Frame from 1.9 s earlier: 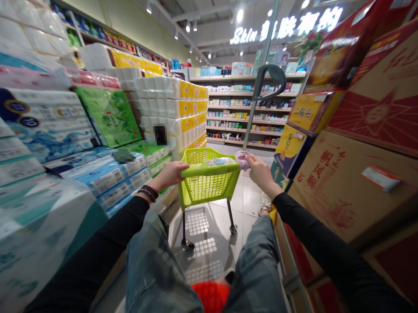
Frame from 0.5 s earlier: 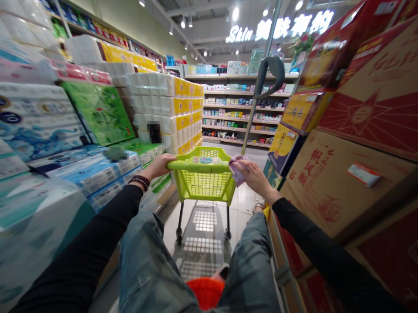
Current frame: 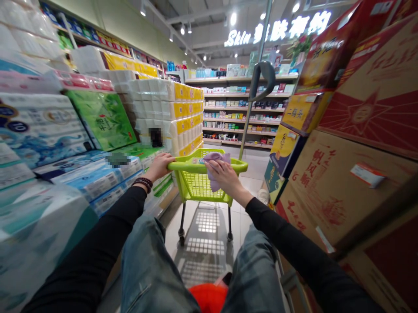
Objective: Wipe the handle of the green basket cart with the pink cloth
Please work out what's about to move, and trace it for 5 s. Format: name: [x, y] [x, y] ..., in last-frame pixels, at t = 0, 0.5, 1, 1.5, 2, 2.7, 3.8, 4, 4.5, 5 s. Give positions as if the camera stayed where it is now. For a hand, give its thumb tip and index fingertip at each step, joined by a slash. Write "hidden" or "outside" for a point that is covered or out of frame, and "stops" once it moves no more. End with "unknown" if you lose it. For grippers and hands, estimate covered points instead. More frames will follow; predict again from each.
pink cloth: [216, 169] [228, 170] [227, 170] [235, 165] [234, 164] [228, 166] [226, 167] [207, 168] [233, 167] [218, 166]
left hand: [172, 168]/[175, 165] [193, 166]/[194, 143] [219, 164]/[214, 166] [206, 171]/[207, 150] [196, 172]/[204, 156] [194, 171]/[205, 157] [188, 172]/[201, 157] [190, 173]/[202, 158] [189, 173]/[201, 159] [195, 175]/[202, 159]
right hand: [217, 173]/[207, 162] [230, 171]/[226, 164] [229, 171]/[227, 164] [235, 166]/[229, 162] [233, 170]/[224, 163] [232, 170]/[222, 165] [225, 174]/[215, 172] [209, 177]/[204, 177] [237, 174]/[230, 177] [221, 167]/[215, 166]

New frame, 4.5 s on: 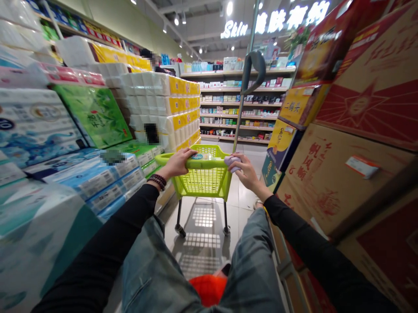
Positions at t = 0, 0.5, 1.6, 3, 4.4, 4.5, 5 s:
pink cloth: [231, 163] [216, 161] [216, 165] [220, 118] [219, 171] [219, 181] [214, 181]
left hand: [186, 169]/[198, 155] [193, 171]/[200, 155] [195, 169]/[197, 163] [193, 170]/[196, 165] [208, 174]/[204, 168] [207, 175]/[204, 169] [206, 175]/[201, 170]
right hand: [235, 169]/[228, 172] [219, 162]/[213, 162] [216, 166]/[210, 157] [217, 120]/[222, 103] [218, 173]/[220, 165] [218, 179]/[220, 171] [211, 188]/[219, 174]

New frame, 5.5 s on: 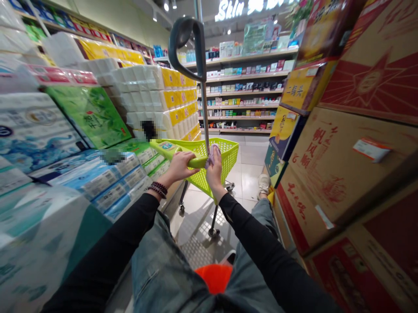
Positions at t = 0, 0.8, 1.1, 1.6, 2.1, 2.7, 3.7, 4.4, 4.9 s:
pink cloth: [213, 156] [196, 158] [200, 156] [210, 162] [207, 161] [208, 163] [190, 163] [197, 166] [202, 166]
left hand: [200, 169]/[195, 164] [183, 164]/[175, 165] [181, 166]/[182, 157] [181, 165]/[174, 159] [177, 166]/[171, 160] [175, 165]/[169, 160] [180, 165]/[173, 161] [171, 166]/[166, 160] [171, 164]/[165, 159]
right hand: [209, 160]/[212, 146] [201, 166]/[190, 154] [206, 165]/[197, 156] [212, 166]/[205, 162] [208, 168]/[201, 163] [210, 168]/[205, 166] [196, 165]/[188, 158] [198, 166]/[193, 162] [205, 169]/[201, 163]

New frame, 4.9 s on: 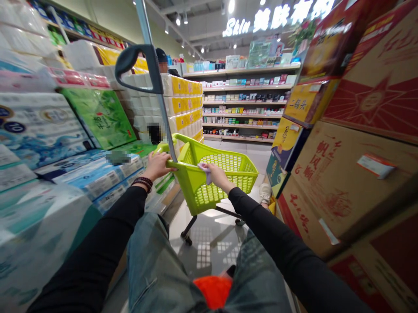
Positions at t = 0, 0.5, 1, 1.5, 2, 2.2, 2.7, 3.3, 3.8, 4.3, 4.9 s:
pink cloth: [206, 172] [209, 175] [198, 174] [211, 178] [223, 180] [214, 180] [227, 182] [229, 181] [204, 172] [215, 175] [216, 175]
left hand: [176, 169]/[171, 163] [174, 170]/[169, 164] [174, 171]/[169, 164] [173, 169]/[168, 163] [185, 176]/[189, 161] [192, 178]/[192, 167] [189, 178]/[188, 168] [186, 178]/[186, 168] [189, 179]/[187, 168] [189, 179]/[186, 168] [196, 178]/[193, 169]
right hand: [209, 174]/[206, 169] [210, 176]/[206, 171] [201, 172]/[198, 167] [216, 175]/[211, 171] [226, 176]/[222, 174] [217, 177]/[212, 172] [230, 178]/[226, 177] [232, 178]/[227, 175] [208, 179]/[202, 171] [220, 179]/[212, 174] [222, 179]/[216, 176]

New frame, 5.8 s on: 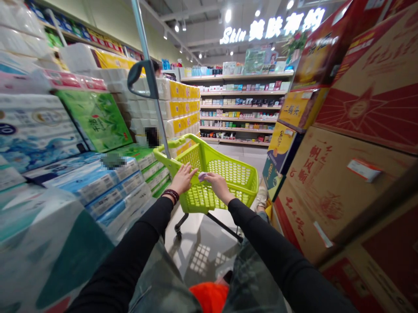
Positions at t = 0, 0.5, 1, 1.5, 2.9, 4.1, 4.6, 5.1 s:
pink cloth: [203, 177] [203, 179] [214, 182] [220, 186] [208, 179] [229, 184] [219, 185] [200, 177]
left hand: [189, 182]/[195, 169] [183, 183]/[190, 170] [188, 183]/[191, 171] [187, 181]/[191, 170] [190, 182]/[192, 169] [196, 184]/[202, 172] [195, 188]/[200, 173] [190, 187]/[197, 172]
right hand: [207, 180]/[199, 181] [211, 184]/[203, 176] [219, 186]/[210, 180] [226, 188]/[215, 184] [215, 184]/[206, 178] [230, 187]/[228, 187] [219, 185]/[219, 188] [204, 181]/[202, 182]

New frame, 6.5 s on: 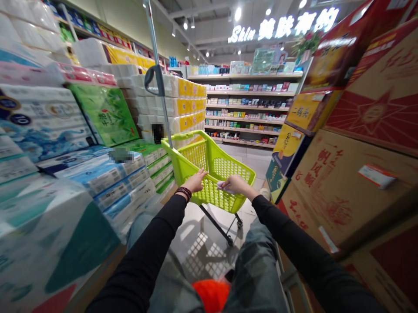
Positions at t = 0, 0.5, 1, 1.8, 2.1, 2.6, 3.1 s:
pink cloth: [222, 185] [215, 179] [213, 179] [205, 190] [201, 184] [201, 189] [216, 196]
left hand: [200, 186]/[207, 172] [198, 184]/[206, 171] [205, 177]/[204, 169] [200, 178]/[191, 167] stops
right hand: [225, 188]/[221, 186] [218, 185]/[214, 182] [217, 185]/[215, 174] [205, 193]/[200, 195] [203, 187]/[198, 189] [205, 191]/[198, 191] [220, 198]/[212, 198]

